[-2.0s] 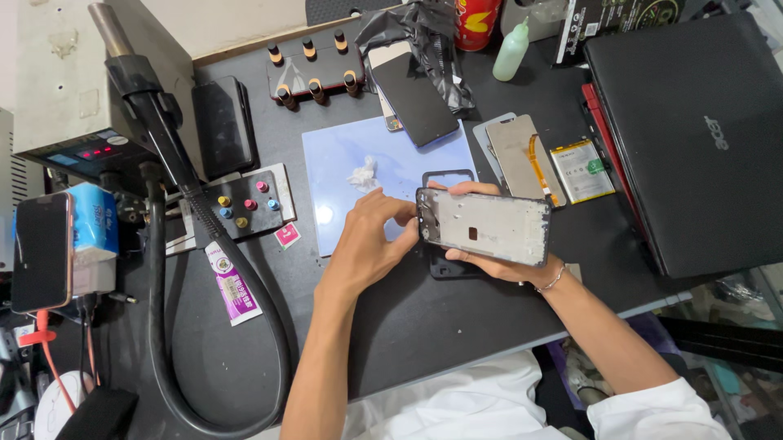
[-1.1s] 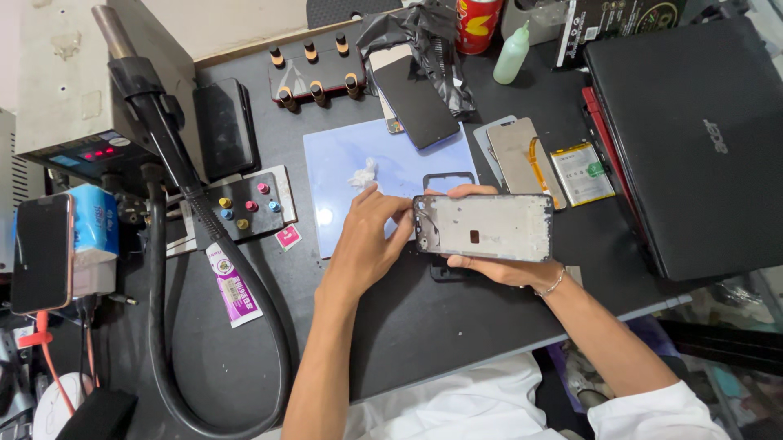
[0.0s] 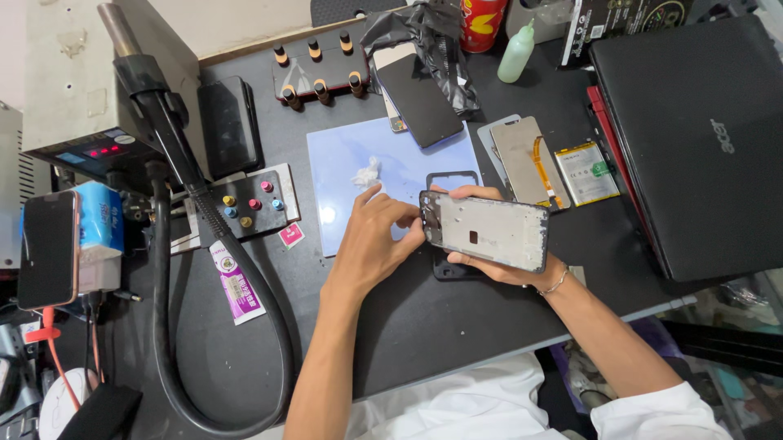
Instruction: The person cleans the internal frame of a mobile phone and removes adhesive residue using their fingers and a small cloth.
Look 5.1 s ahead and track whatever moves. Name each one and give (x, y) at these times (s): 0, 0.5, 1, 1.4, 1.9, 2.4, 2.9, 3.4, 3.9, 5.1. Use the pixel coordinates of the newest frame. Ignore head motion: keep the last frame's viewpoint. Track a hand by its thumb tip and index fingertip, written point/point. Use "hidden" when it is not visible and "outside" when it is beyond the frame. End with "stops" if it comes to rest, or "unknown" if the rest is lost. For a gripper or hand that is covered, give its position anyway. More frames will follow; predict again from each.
left hand: (420, 226)/(416, 219) (420, 223)/(416, 216) (418, 222)/(416, 216) (418, 224)/(417, 212) (419, 221)/(416, 203) (413, 218)/(413, 204) (419, 226)/(418, 208) stops

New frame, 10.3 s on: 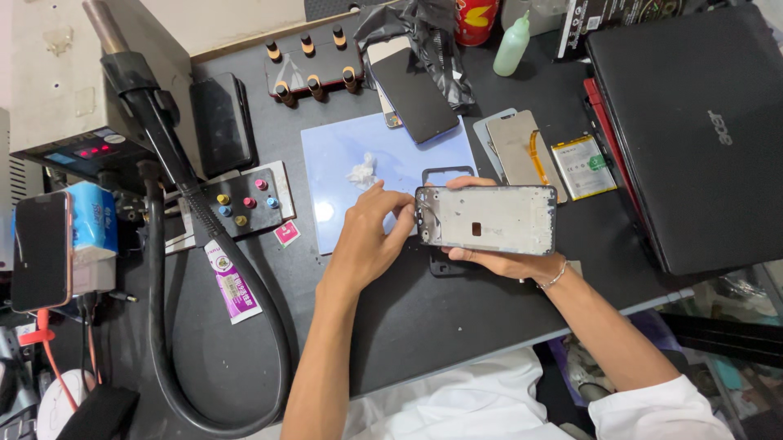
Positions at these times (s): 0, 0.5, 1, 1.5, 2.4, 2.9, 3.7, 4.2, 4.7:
left hand: (409, 209)/(412, 205) (410, 207)/(411, 207) (412, 212)/(411, 207) (418, 220)/(414, 203) (412, 216)/(413, 208) (416, 222)/(417, 209) (413, 215)/(413, 208) (416, 227)/(416, 204) (417, 220)/(416, 208)

